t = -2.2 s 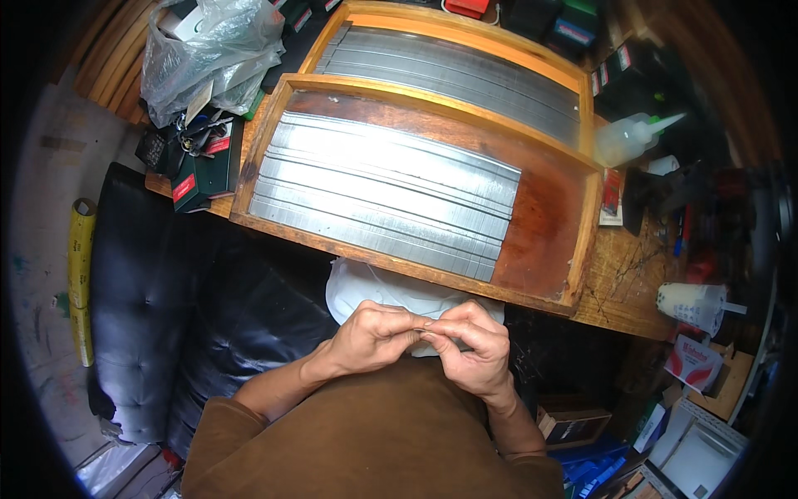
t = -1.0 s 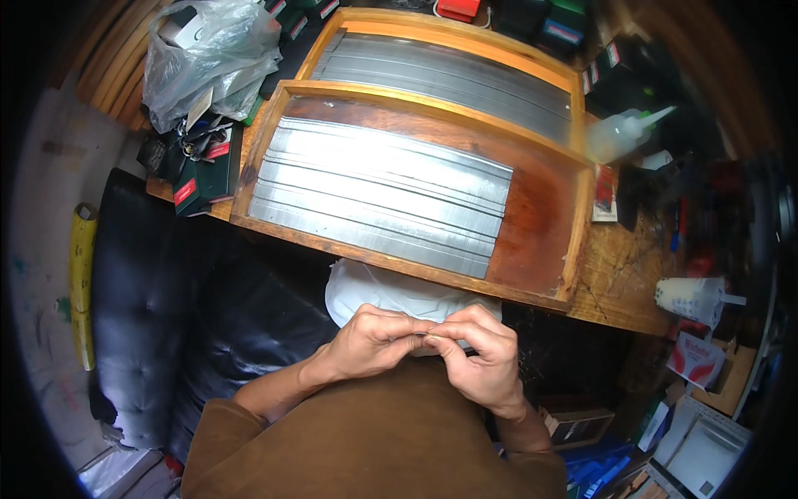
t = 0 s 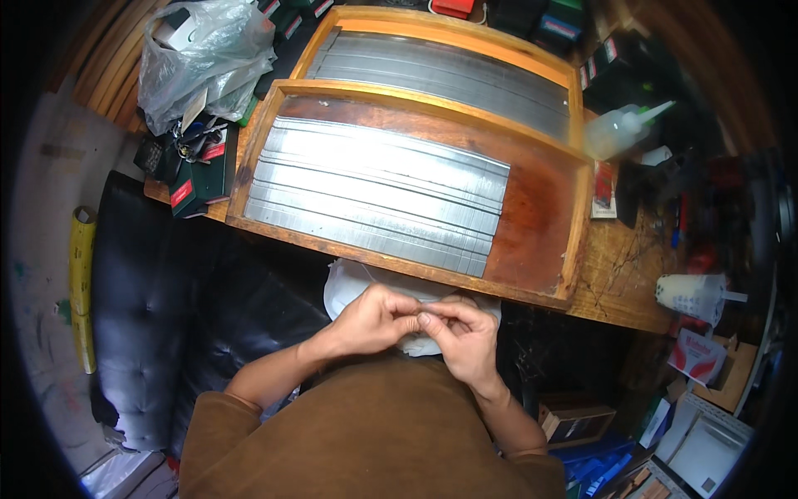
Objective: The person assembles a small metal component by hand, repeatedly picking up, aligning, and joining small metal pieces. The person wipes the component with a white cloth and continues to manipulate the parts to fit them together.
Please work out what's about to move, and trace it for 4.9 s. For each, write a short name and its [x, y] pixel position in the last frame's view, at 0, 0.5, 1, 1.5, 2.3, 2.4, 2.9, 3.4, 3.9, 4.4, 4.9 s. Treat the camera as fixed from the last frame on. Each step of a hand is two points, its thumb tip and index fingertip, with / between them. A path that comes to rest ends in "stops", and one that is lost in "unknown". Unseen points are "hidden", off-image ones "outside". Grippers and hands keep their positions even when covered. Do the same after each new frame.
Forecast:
stack of thin metal strips: [420, 313] [410, 333] [406, 333] [407, 332] [409, 332] [409, 332] [409, 333] [409, 333] [410, 332] [413, 321] [436, 335]
thin metal strip: hidden hidden hidden hidden hidden hidden hidden hidden hidden [559, 335] [459, 355]
left hand: [426, 323]/[429, 318] [407, 334]/[422, 324] [405, 333]/[420, 321] [406, 335]/[420, 321] [407, 335]/[422, 321] [408, 334]/[422, 322] [411, 335]/[425, 322] [404, 334]/[423, 321] [409, 334]/[423, 321] [412, 325]/[422, 316] [445, 340]/[450, 339]
right hand: [422, 317]/[424, 302] [409, 338]/[413, 327] [412, 336]/[420, 326] [413, 335]/[421, 327] [414, 334]/[423, 328] [415, 334]/[424, 328] [417, 333]/[423, 326] [416, 333]/[423, 327] [418, 333]/[425, 327] [604, 320]/[605, 316] [471, 334]/[471, 328]

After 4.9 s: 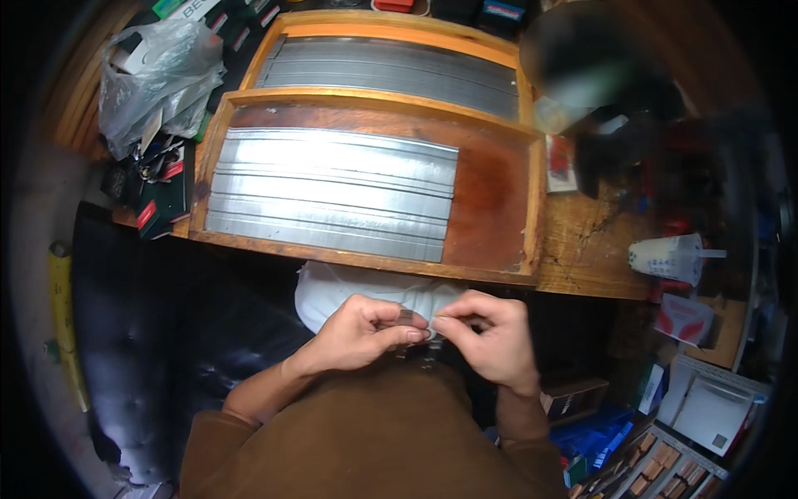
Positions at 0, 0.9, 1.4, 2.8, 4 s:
stack of thin metal strips: [407, 327] [405, 325] [403, 324] [383, 334] [382, 316]
left hand: [416, 331]/[422, 329] [418, 305]/[415, 312] [415, 304]/[412, 310] [387, 333]/[400, 322] [384, 328]/[391, 320]
right hand: [440, 322]/[440, 315] [397, 380]/[397, 369] [387, 380]/[393, 369] [385, 335]/[388, 322] [384, 322]/[384, 310]

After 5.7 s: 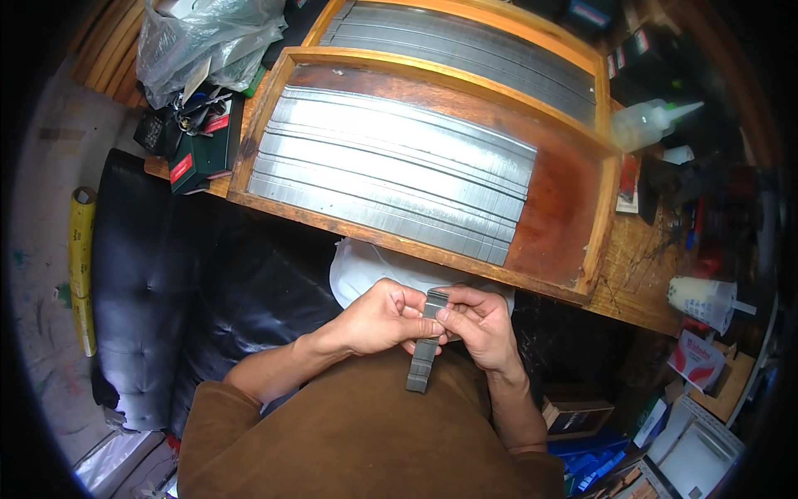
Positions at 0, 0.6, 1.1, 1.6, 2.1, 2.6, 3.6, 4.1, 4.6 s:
stack of thin metal strips: [426, 341] [426, 339] [424, 326] [425, 324] [425, 323] [421, 340] stops
left hand: [440, 326]/[445, 327] [440, 327]/[444, 328] [425, 323]/[444, 316] [427, 321]/[446, 314] [423, 321]/[443, 314] [439, 324]/[437, 328] unknown
right hand: [441, 312]/[434, 294] [439, 314]/[433, 296] [427, 329]/[431, 316] [427, 328]/[431, 315] [425, 326]/[430, 315] [443, 314]/[437, 287] [443, 311]/[443, 295] stops

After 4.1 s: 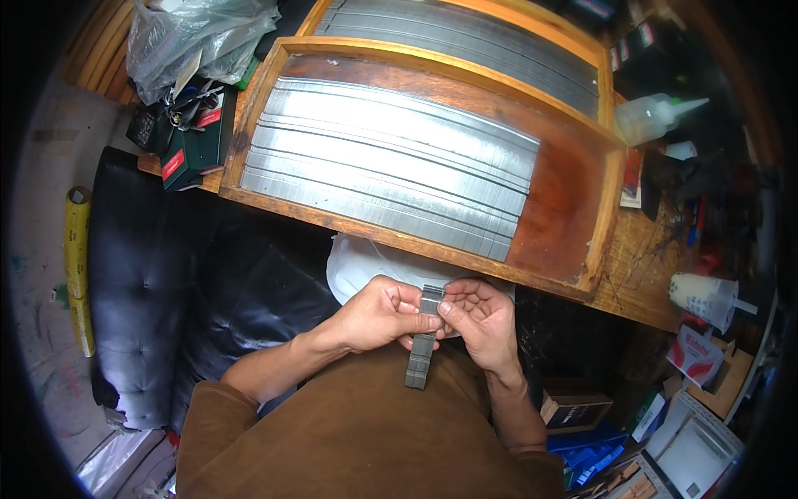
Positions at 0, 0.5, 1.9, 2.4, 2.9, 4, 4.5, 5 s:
right hand: [444, 307]/[446, 291] [445, 306]/[446, 291] [641, 311]/[646, 298] [597, 313]/[614, 298] [447, 316]/[450, 298] [445, 312]/[444, 308] stops

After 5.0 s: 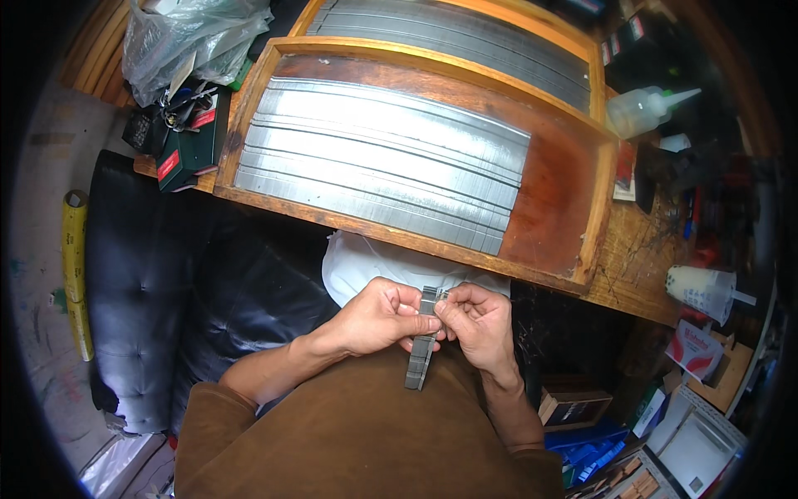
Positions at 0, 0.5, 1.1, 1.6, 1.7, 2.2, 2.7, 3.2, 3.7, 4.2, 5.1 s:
stack of thin metal strips: [423, 339] [423, 340] [422, 339] [426, 332] [423, 332] [419, 337] [422, 341] [430, 315] [421, 338] stops
thin metal strip: hidden hidden [432, 348] [625, 284] [616, 304] [436, 329] hidden hidden hidden hidden hidden
left hand: [437, 322]/[441, 323] [440, 322]/[440, 324] [441, 323]/[442, 326] [442, 315]/[445, 313] [441, 316]/[445, 313] [436, 321]/[439, 324] [437, 324]/[442, 323] [448, 291]/[453, 290] [440, 319]/[440, 324] stops
right hand: [439, 304]/[440, 304] [441, 302]/[441, 305] [451, 307]/[447, 310] [665, 282]/[659, 287] [661, 293]/[654, 297] [442, 305]/[438, 305] [435, 307]/[436, 296] [447, 276]/[442, 273] [439, 304]/[442, 286] [441, 304]/[442, 288] [444, 297]/[440, 299]

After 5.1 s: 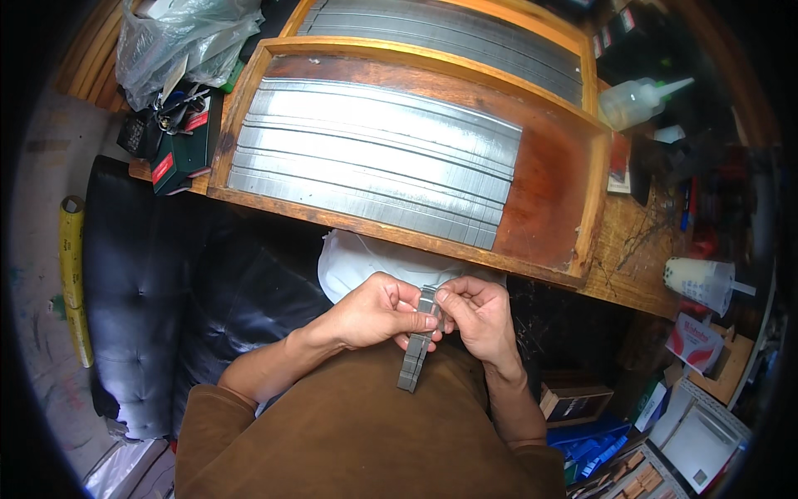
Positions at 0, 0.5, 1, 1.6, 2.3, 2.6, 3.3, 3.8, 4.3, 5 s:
thin metal strip: hidden [620, 297] hidden hidden hidden hidden hidden hidden [440, 340] [598, 338]
right hand: [440, 293]/[436, 296] [665, 280]/[658, 285] [448, 295]/[443, 296] [438, 304]/[438, 291] [439, 302]/[439, 299] [438, 300]/[440, 299] [439, 303]/[439, 302] [441, 301]/[441, 303] [454, 303]/[453, 305] [649, 312]/[641, 308]

